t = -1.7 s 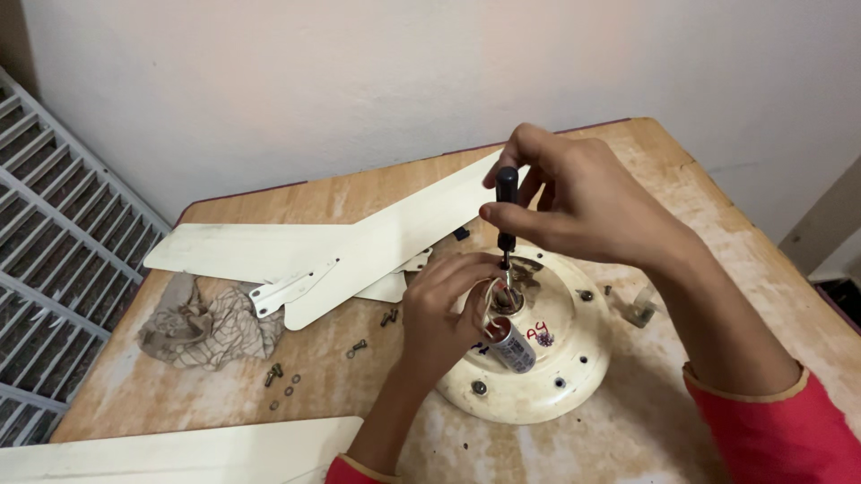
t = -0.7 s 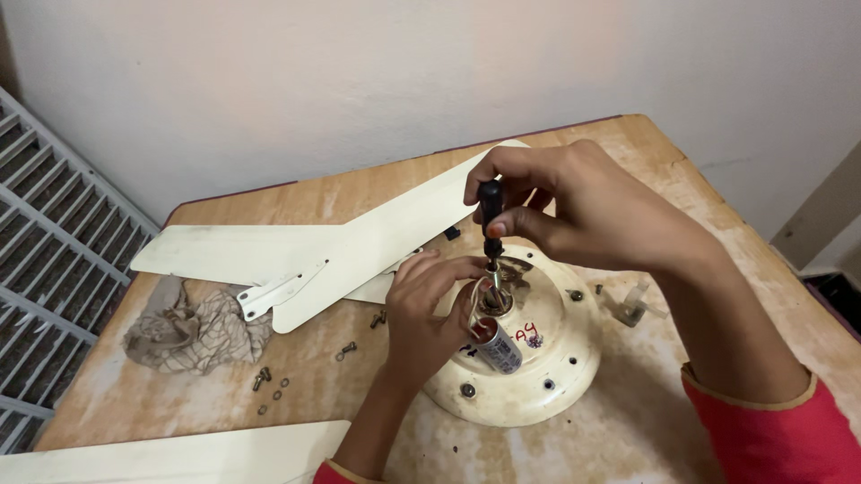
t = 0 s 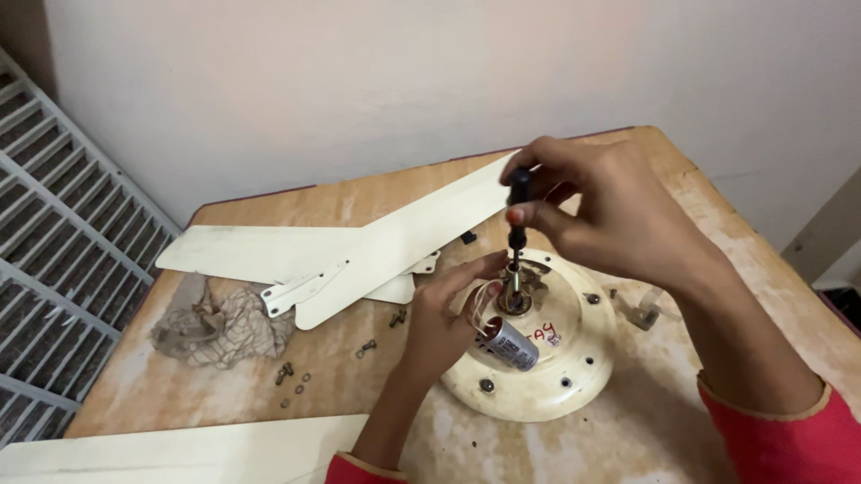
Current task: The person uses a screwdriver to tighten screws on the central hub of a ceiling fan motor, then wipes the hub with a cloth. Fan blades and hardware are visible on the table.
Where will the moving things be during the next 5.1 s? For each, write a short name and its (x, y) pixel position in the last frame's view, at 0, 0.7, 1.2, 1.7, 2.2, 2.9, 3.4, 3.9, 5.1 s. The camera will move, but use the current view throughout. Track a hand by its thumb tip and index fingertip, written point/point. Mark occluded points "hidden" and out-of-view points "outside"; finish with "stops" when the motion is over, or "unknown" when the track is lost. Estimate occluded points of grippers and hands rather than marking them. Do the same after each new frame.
black-handled screwdriver: (517, 237) (626, 142) (638, 269) (592, 271) (559, 274) (621, 293) (548, 322) (558, 313) (537, 319)
silver cylindrical capacitor: (511, 344) (503, 371) (506, 374) (499, 370) (495, 374) (563, 379) hidden hidden hidden
left hand: (493, 293)/(498, 251) (487, 290)/(496, 268) (484, 293)/(491, 292) (499, 289)/(500, 284) (502, 285)/(502, 289) (506, 293)/(508, 299) (499, 294)/(515, 288) (503, 285)/(504, 264) (507, 301)/(509, 285)
right hand: (518, 213)/(507, 180) (663, 124)/(712, 105) (672, 303)/(724, 287) (618, 297)/(626, 278) (585, 310)/(567, 280) (592, 313)/(587, 310) (518, 329)/(535, 297) (551, 323)/(541, 290) (551, 306)/(543, 287)

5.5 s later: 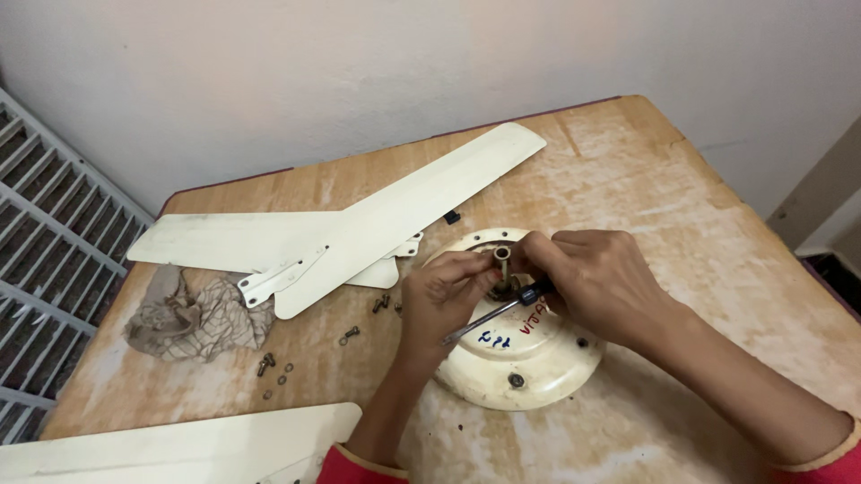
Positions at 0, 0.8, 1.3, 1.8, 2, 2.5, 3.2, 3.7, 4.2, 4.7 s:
black-handled screwdriver: (526, 296) (604, 251) (578, 287) (568, 301) (565, 304) (572, 296) (560, 250) (546, 258) (515, 276) (542, 244)
right hand: (533, 276)/(534, 259) (612, 270)/(614, 244) (585, 321)/(585, 290) (594, 333)/(569, 309) (595, 343)/(569, 310) (584, 334)/(576, 308) (539, 271)/(549, 252) (536, 274)/(523, 252) (542, 278)/(519, 261) (532, 261)/(521, 246)

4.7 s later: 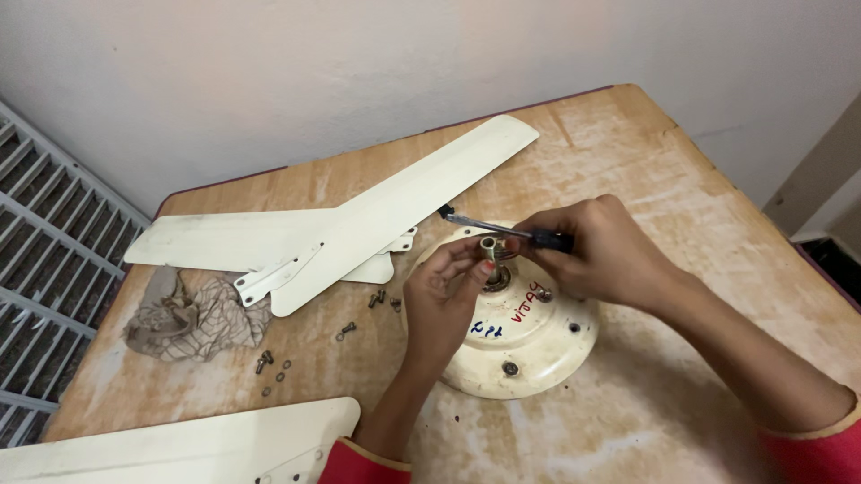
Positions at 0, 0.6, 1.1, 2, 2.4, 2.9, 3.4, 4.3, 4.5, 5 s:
black-handled screwdriver: (535, 237) (516, 246) (515, 290) (525, 238) (520, 240) (571, 230) (534, 246) (549, 258) (589, 233) (657, 196)
left hand: (490, 265)/(483, 240) (480, 258)/(478, 241) (481, 258)/(483, 240) (488, 265)/(482, 251) (487, 262)/(480, 243) (474, 254)/(476, 240) (476, 257)/(474, 240) (477, 259)/(477, 245) (483, 260)/(482, 242) (579, 323)/(592, 296)
right hand: (526, 254)/(515, 240) (508, 257)/(509, 252) (511, 301)/(516, 256) (508, 251)/(512, 244) (506, 255)/(511, 244) (527, 247)/(524, 244) (519, 261)/(515, 250) (512, 272)/(517, 239) (533, 257)/(541, 228) (646, 212)/(633, 201)

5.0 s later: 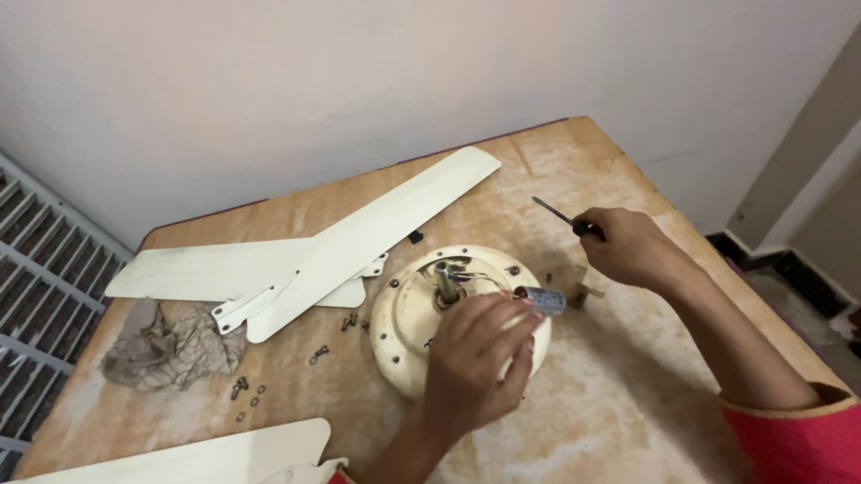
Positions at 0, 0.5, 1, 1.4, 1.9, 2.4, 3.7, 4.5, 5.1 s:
black-handled screwdriver: (580, 226) (590, 269) (602, 278) stops
translucent plastic clamp bracket: (581, 289) (581, 289) (581, 289) hidden hidden hidden (463, 310) (425, 279) (444, 280)
small dark screw: (549, 277) (549, 277) (549, 277) hidden hidden hidden hidden (436, 262) (451, 292)
left hand: (526, 342)/(534, 317) (535, 356)/(550, 335) (559, 363)/(576, 333) (583, 335)/(593, 287) (573, 326)/(581, 295) (575, 303)/(578, 285) (453, 351)/(459, 328) (379, 309)/(372, 253) (437, 299)/(430, 270)
right hand: (592, 238)/(582, 228) (595, 286)/(590, 268) (563, 256)/(557, 246) (561, 267)/(546, 266) (586, 249)/(583, 248) (607, 251)/(605, 256) (503, 269)/(494, 266) (461, 269)/(453, 254) (472, 295)/(465, 280)

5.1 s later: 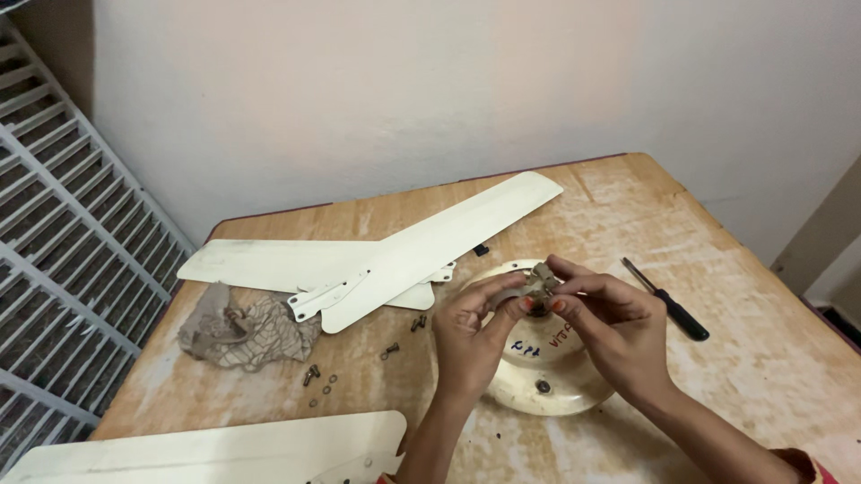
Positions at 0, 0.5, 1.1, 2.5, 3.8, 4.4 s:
translucent plastic clamp bracket: (531, 286) (531, 288) (536, 298) (538, 314) (524, 300) (526, 297)
left hand: (528, 302)/(522, 276) (530, 306)/(524, 283) (536, 318)/(540, 291) (520, 311)/(519, 292) (531, 311)/(521, 284) (530, 308)/(516, 280)
right hand: (561, 302)/(554, 288) (557, 310)/(553, 293) (558, 306)/(555, 271) (560, 332)/(565, 308) (549, 309)/(554, 291) (553, 309)/(560, 294)

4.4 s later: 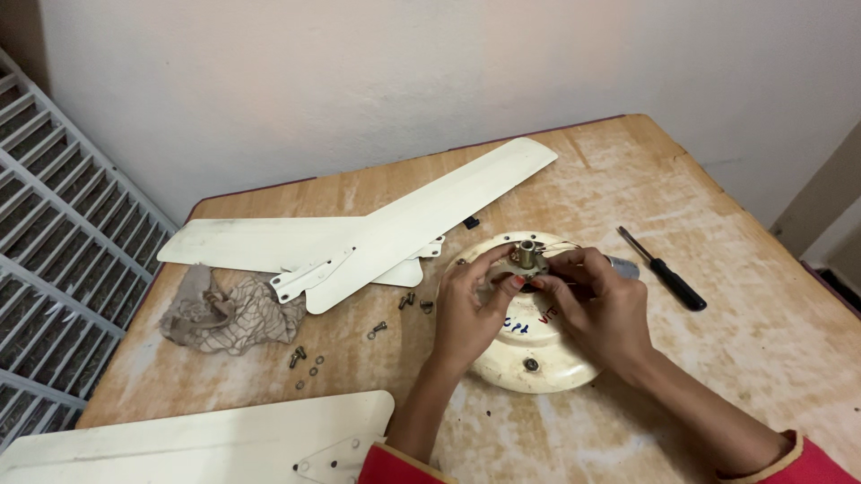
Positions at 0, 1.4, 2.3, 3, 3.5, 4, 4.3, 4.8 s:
black-handled screwdriver: (661, 268) (661, 268) (652, 260) (693, 193) (621, 334) (607, 331) stops
right hand: (546, 281)/(554, 264) (544, 279)/(551, 267) (648, 241)/(665, 222) (694, 221)/(700, 195) (637, 345)/(632, 321) (623, 346)/(618, 319) (614, 346)/(614, 317) (611, 346)/(613, 318)

